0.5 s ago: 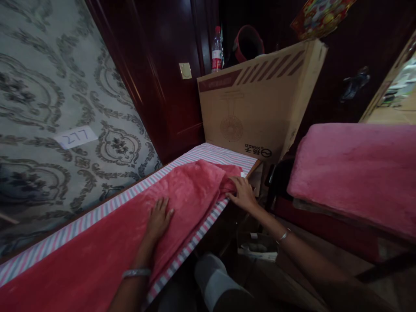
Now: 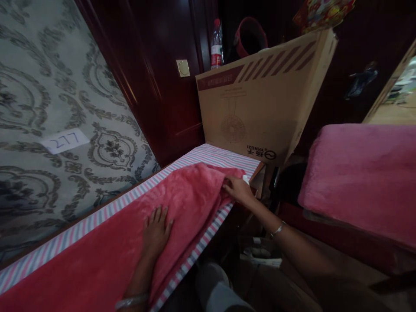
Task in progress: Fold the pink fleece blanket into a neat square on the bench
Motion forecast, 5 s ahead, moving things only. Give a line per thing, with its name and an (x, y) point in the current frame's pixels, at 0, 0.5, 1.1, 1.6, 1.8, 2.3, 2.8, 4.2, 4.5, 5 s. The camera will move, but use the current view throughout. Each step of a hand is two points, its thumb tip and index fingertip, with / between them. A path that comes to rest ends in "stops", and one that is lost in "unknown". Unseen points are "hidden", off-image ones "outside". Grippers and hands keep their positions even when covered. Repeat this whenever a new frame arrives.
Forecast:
pink fleece blanket: (130, 238) (128, 241) (126, 242) (130, 237) (131, 236) (131, 234) (131, 242) (122, 250) (122, 254) (129, 250)
left hand: (170, 220)/(167, 208) (170, 221)/(167, 209) (170, 220)/(167, 208) (170, 220)/(167, 208) (170, 220)/(167, 209) (169, 220)/(167, 209) (178, 215)/(174, 201) (150, 190)/(151, 192) (147, 188)/(147, 188) (170, 197)/(169, 196)
right hand: (226, 186)/(224, 177) (179, 208)/(171, 207) (223, 169)/(221, 170) (231, 177)/(228, 169) (228, 183)/(228, 182) (216, 143)/(212, 144) (196, 149)/(194, 150) (226, 169)/(225, 171) (226, 180)/(232, 184) (239, 191)/(238, 191)

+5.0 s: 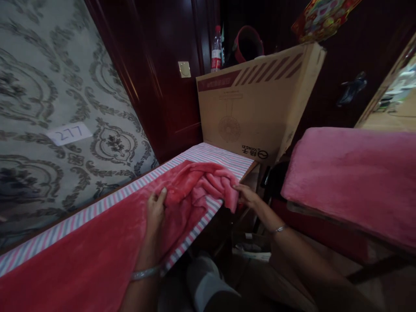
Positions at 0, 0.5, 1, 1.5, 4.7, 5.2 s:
pink fleece blanket: (129, 234) (129, 243) (128, 246) (132, 234) hidden (145, 214)
left hand: (167, 189)/(167, 189) (212, 208)/(217, 202) (212, 219)/(213, 198) (205, 220)/(212, 205) unknown
right hand: (231, 187)/(230, 188) (224, 194)/(223, 193) (217, 192)/(219, 191) (214, 171)/(213, 161) unknown

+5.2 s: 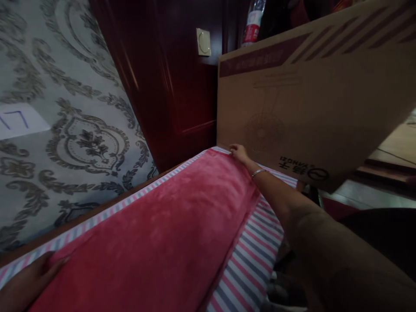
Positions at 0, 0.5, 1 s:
right hand: (231, 151)/(229, 147) (263, 168)/(263, 169) (259, 171)/(260, 170)

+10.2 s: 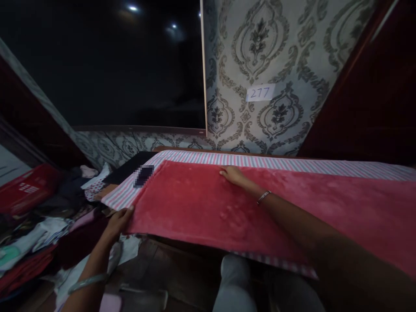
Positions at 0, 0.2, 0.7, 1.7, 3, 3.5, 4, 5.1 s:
pink fleece blanket: (280, 212) (269, 212) (258, 205) (237, 199) (292, 206) (335, 211) (327, 208) (328, 210)
left hand: (138, 205)/(133, 216) (134, 205)/(132, 215) (138, 204)/(133, 215) (137, 210)/(133, 216) (195, 166)/(197, 162) (276, 224)/(279, 214) (287, 229)/(293, 220) (287, 244)/(298, 235)
right hand: (220, 172)/(220, 173) (213, 168)/(214, 170) (209, 163)/(210, 165) (191, 163)/(192, 164) (207, 162)/(198, 168) (261, 190)/(262, 186) (268, 181)/(264, 170) (268, 168)/(272, 161)

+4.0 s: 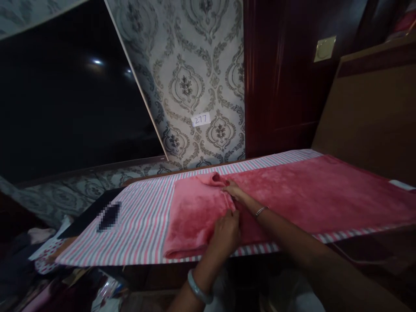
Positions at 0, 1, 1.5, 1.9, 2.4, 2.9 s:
pink fleece blanket: (260, 198) (264, 199) (267, 200) stops
left hand: (233, 225)/(238, 216) (239, 238)/(244, 227) (248, 237)/(250, 228) (209, 232)/(206, 216) (203, 235)/(198, 221) (180, 218)/(176, 233)
right hand: (221, 189)/(218, 181) (221, 178)/(225, 171) (230, 200)/(228, 184) (236, 217)/(234, 194) (238, 221)/(239, 198) (239, 221)/(236, 203)

